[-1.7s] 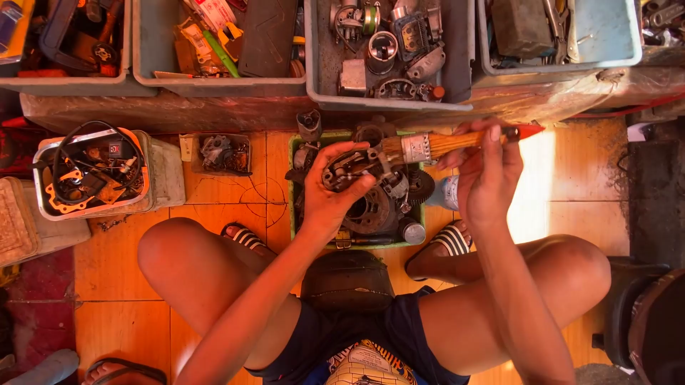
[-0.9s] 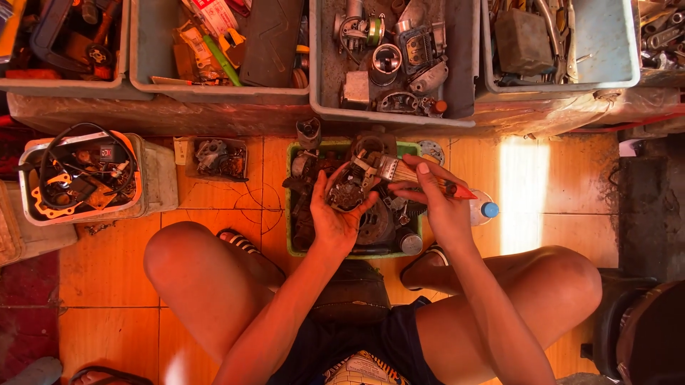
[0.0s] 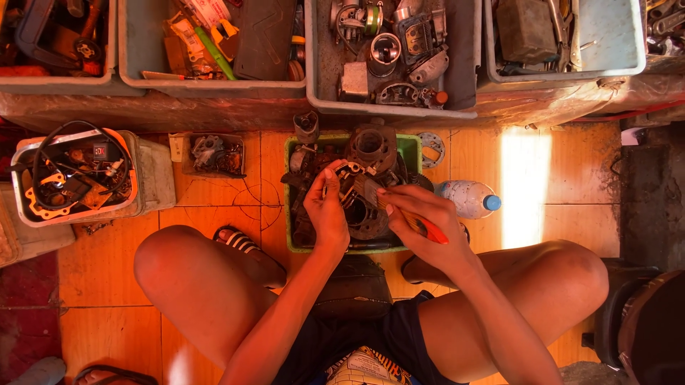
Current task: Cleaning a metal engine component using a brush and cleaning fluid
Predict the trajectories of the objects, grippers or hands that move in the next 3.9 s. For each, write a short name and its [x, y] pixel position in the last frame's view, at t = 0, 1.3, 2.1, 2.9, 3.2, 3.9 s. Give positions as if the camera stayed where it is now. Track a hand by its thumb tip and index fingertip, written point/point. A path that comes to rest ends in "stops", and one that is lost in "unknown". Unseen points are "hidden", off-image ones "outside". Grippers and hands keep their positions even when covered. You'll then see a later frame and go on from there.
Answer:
wooden paintbrush with red tip: [401, 211] [403, 213] [387, 225] [403, 215] [395, 213] [402, 206]
small metal engine cover: [349, 184] [345, 187] [336, 178] [337, 183] [343, 187] [354, 201]
left hand: [329, 168]/[340, 160] [322, 168]/[339, 157] [306, 173]/[322, 159] [312, 174]/[327, 162] [315, 176]/[330, 165] [328, 178]/[357, 176]
right hand: [384, 205]/[376, 193] [392, 204]/[385, 193] [370, 219]/[364, 207] [389, 207]/[385, 195] [385, 204]/[379, 195] [392, 193]/[384, 192]

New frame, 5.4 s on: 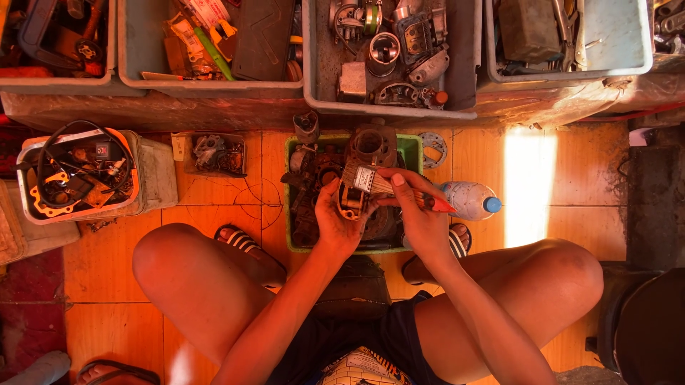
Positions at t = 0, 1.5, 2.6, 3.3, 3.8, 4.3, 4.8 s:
wooden paintbrush with red tip: [397, 188] [378, 220] [387, 203] [400, 201] [395, 207] [398, 201] [418, 189]
left hand: [345, 176]/[358, 177] [332, 176]/[348, 166] [333, 179]/[344, 171] [329, 167]/[337, 155] [332, 167]/[340, 158] [333, 171]/[348, 164] [344, 176]/[353, 170]
right hand: [396, 174]/[378, 170] [357, 208]/[355, 214] [381, 188]/[368, 210] [386, 177]/[377, 198] [381, 188]/[374, 205] [387, 185]/[383, 197] [416, 165]/[400, 182]

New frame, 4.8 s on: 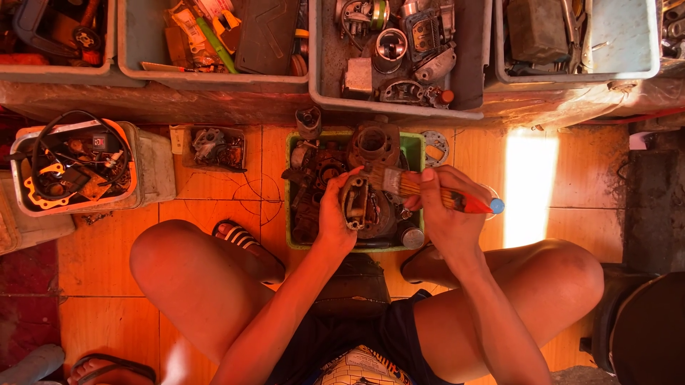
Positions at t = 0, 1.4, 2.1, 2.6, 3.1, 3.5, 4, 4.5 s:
wooden paintbrush with red tip: [426, 190] [391, 200] [406, 203] [393, 206] [390, 209] [382, 217] [393, 202] [404, 187]
small metal engine cover: [356, 200] [355, 197] [345, 193] [349, 195] [351, 194] [351, 186] [359, 199] [364, 208]
left hand: [347, 174]/[356, 168] [339, 174]/[350, 163] [330, 170]/[338, 160] [334, 168]/[345, 159] [336, 171]/[346, 159] [335, 174]/[339, 164] [332, 175]/[351, 166] [327, 180]/[360, 171]
right hand: [425, 166]/[408, 183] [381, 181]/[367, 200] [394, 184]/[384, 212] [387, 188]/[382, 218] [379, 191]/[382, 228] [368, 199]/[362, 216] [380, 180]/[369, 213] [404, 168]/[388, 188]

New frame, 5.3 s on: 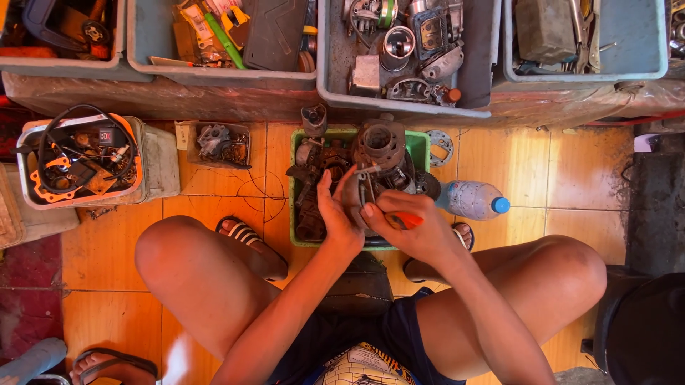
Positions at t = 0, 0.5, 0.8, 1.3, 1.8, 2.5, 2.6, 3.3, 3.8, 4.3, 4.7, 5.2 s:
wooden paintbrush with red tip: [387, 214] [404, 222] [402, 205] [396, 203] [431, 193] [403, 208] [399, 210] [401, 211] [392, 217] [402, 213] [388, 213] [387, 198]
small metal engine cover: [362, 195] [346, 183] [356, 193] [360, 197] [363, 198] [360, 201] [359, 201] [359, 197] [356, 196] stops
left hand: [326, 174]/[354, 166] [328, 161]/[337, 152] [339, 168]/[351, 155] [347, 175]/[354, 162] [353, 169]/[361, 158] [345, 177]/[353, 166] [347, 178]/[355, 167] [346, 175]/[353, 165] [339, 175]/[349, 167] [334, 175]/[345, 163] [331, 176]/[342, 164] [338, 176]/[345, 166]
right hand: [366, 207]/[385, 228] [383, 218]/[378, 220] [386, 192]/[382, 201] [376, 184]/[379, 210] [426, 172]/[407, 194] [392, 192]/[394, 227] [393, 190]/[387, 219] [393, 191]/[379, 213] [383, 196]/[378, 229] [398, 196]/[380, 218] [374, 197]/[371, 214] [370, 180]/[371, 211]

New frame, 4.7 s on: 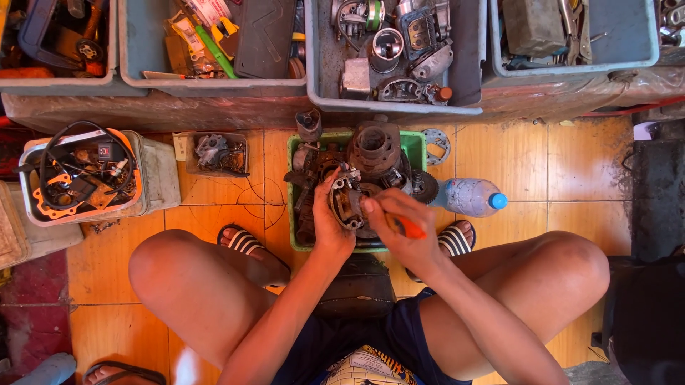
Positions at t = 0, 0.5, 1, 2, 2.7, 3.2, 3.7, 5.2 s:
wooden paintbrush with red tip: [382, 214] [381, 199] [389, 203] [378, 233] [395, 190] [395, 191] [382, 195] [426, 180]
small metal engine cover: [347, 199] [349, 199] [338, 188] [326, 185] [351, 198] [347, 195] [354, 198] [345, 191]
left hand: [328, 180]/[338, 167] [334, 179]/[342, 170] [319, 174]/[326, 167] [305, 172]/[330, 164] [342, 173]/[338, 159] [336, 172]/[336, 155] [347, 179]/[347, 166] [332, 172]/[353, 164]
right hand: [367, 199]/[365, 215] [363, 182]/[365, 213] [378, 189]/[373, 214] [358, 226]/[356, 233] [392, 172]/[378, 189] [384, 170]/[376, 194] [368, 179]/[360, 194] [429, 158]/[408, 172]

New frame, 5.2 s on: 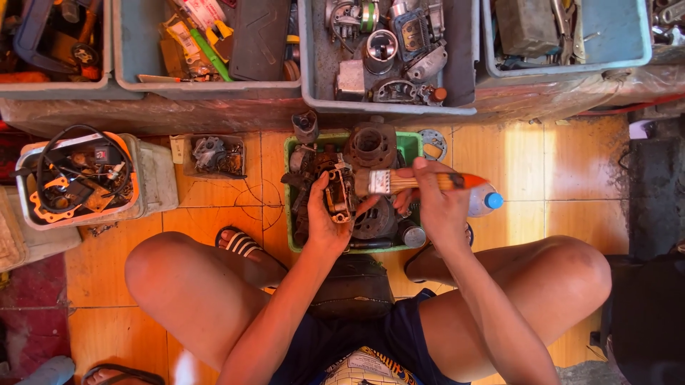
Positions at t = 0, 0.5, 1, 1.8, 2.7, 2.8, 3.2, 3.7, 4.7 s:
wooden paintbrush with red tip: [418, 181] [406, 192] [400, 196] [392, 202] [416, 189] [390, 202] [382, 193] [404, 189] [413, 183]
small metal engine cover: [339, 192] [332, 189] [321, 184] [328, 191] [336, 193] [339, 196] [358, 207] [353, 202] [365, 208]
left hand: [326, 174]/[347, 165] [318, 172]/[344, 163] [305, 173]/[330, 159] [309, 181]/[327, 166] [316, 178]/[327, 168] [325, 177]/[330, 169] [346, 187]/[351, 181] [340, 176]/[349, 166] [389, 216]/[377, 187]
right hand: [420, 159]/[400, 174] [407, 171]/[388, 189] [405, 176]/[388, 189] [398, 187]/[381, 191] [418, 170]/[397, 183] [378, 192]/[374, 205] [365, 183]/[365, 210] [405, 166]/[384, 183] [422, 153]/[404, 174]

